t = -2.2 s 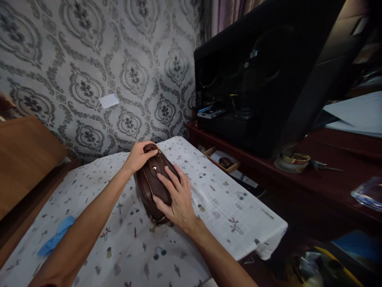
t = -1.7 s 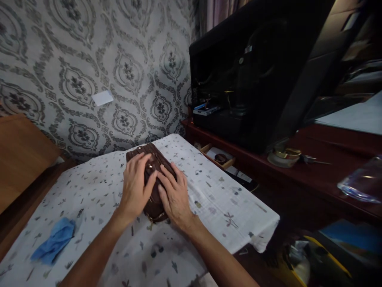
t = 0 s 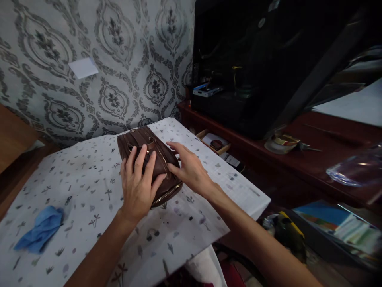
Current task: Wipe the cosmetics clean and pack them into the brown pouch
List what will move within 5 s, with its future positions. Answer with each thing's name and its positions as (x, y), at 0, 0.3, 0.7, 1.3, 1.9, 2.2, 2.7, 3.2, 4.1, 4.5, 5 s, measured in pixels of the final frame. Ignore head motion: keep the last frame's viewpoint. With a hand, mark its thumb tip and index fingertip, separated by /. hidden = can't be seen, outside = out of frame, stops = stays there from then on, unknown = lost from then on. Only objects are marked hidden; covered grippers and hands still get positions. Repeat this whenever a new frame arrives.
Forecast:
left hand: (163, 172)/(158, 150) (162, 172)/(157, 152) (163, 172)/(159, 153) (151, 177)/(154, 154) (131, 139)/(131, 141) (131, 136)/(131, 139) (131, 137)/(128, 137) (132, 141)/(127, 147) (140, 157)/(133, 148) (150, 137)/(146, 133) (155, 135)/(151, 135)
right hand: (171, 163)/(164, 143) (170, 159)/(161, 140) (168, 158)/(167, 144) (159, 185)/(158, 165) (161, 182)/(157, 164) (161, 182)/(157, 164) (161, 182)/(156, 163) (162, 181)/(156, 163) (161, 178)/(160, 161) (160, 180)/(165, 166) (161, 182)/(165, 168)

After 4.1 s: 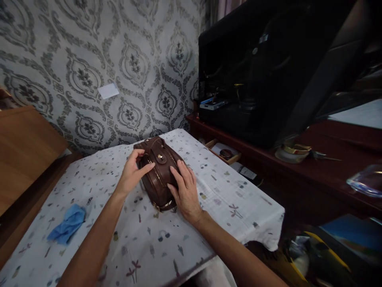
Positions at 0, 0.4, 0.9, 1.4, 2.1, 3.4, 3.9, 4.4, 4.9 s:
left hand: (154, 162)/(147, 154) (162, 146)/(158, 142) (166, 144)/(162, 144) (165, 142)/(162, 142) (169, 144)/(163, 145) (172, 146)/(170, 144) (169, 147)/(169, 145) (166, 148)/(168, 147) (166, 148)/(167, 146)

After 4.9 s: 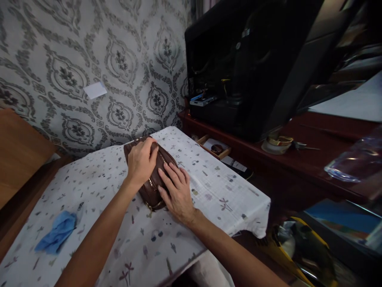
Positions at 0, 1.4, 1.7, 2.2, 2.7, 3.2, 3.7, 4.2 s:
left hand: (155, 147)/(156, 145) (136, 147)/(135, 148) (136, 150)/(135, 150) (133, 153)/(137, 150) (141, 166)/(137, 147) (135, 152)/(137, 150) (133, 152)/(136, 151) (139, 148)/(128, 158)
right hand: (161, 185)/(158, 170) (160, 184)/(157, 171) (160, 185)/(157, 169) (162, 184)/(149, 176) stops

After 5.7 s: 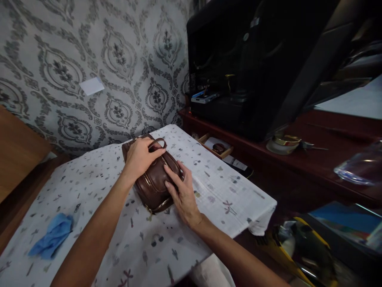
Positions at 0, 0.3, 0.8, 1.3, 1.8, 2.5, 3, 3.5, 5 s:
left hand: (162, 149)/(160, 150) (162, 148)/(159, 151) (163, 149)/(157, 151) (165, 150)/(162, 152) (161, 150)/(154, 160) (170, 184)/(173, 186) (141, 169)/(143, 163) (143, 163)/(138, 172) (159, 206)/(170, 190)
right hand: (169, 181)/(164, 167) (167, 181)/(162, 168) (167, 180)/(163, 167) (168, 181)/(163, 167) (166, 181)/(178, 161) (165, 179)/(174, 164) (164, 180)/(174, 164) (164, 180)/(174, 164) (166, 161)/(166, 158)

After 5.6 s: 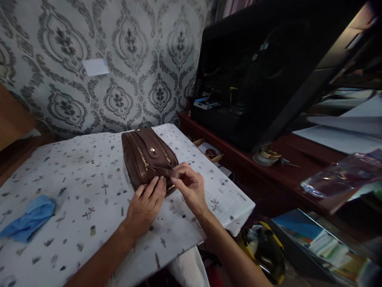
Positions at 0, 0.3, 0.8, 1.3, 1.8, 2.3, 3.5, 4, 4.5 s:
left hand: (158, 197)/(166, 182) (164, 192)/(167, 183) (164, 191)/(169, 176) (164, 191)/(168, 182) (160, 201)/(166, 186) (160, 200)/(167, 184) (158, 203)/(165, 186) (155, 205)/(162, 189) (149, 202)/(155, 193)
right hand: (171, 176)/(176, 182) (173, 187)/(173, 186) (174, 187)/(174, 189) (168, 189)/(167, 186) (165, 192)/(153, 180) (169, 195)/(156, 191) (164, 199)/(153, 189) (169, 198)/(155, 188) (171, 196)/(161, 187)

